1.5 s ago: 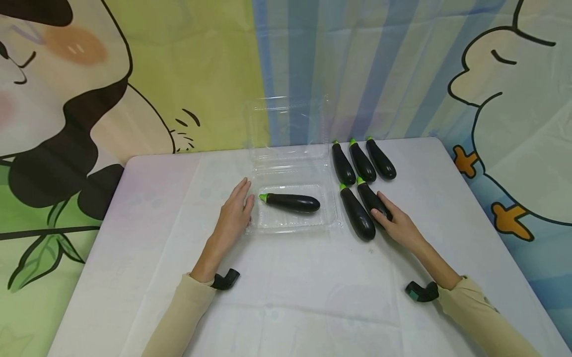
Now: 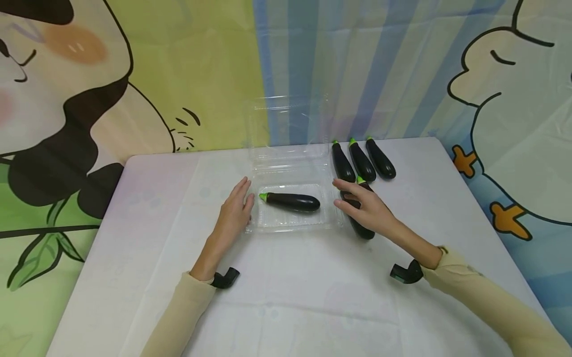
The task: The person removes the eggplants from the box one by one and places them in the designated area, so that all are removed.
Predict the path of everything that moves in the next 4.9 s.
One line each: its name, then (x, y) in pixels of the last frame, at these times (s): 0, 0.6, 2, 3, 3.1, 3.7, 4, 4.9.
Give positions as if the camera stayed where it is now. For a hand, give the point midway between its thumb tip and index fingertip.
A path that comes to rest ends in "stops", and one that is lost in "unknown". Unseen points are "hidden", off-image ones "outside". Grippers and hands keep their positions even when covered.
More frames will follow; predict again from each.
dark purple eggplant with green stem: (291, 201) (291, 201) (290, 201) (290, 197) (293, 197) (306, 206) (322, 209) (357, 205)
right hand: (334, 192) (315, 191) (283, 201) (284, 199) (287, 200) (303, 208) (321, 209) (355, 209)

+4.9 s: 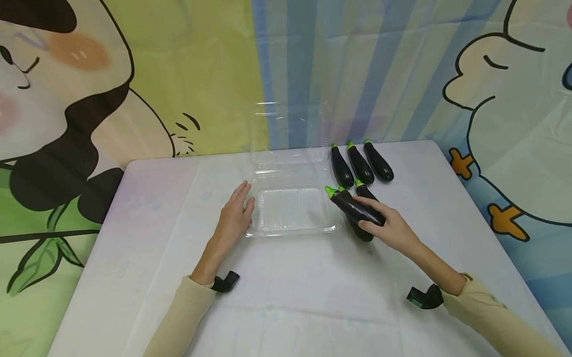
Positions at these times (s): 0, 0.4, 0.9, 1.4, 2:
dark purple eggplant with green stem: (356, 207) (372, 208) (393, 198) stops
right hand: (354, 211) (369, 211) (393, 199) stops

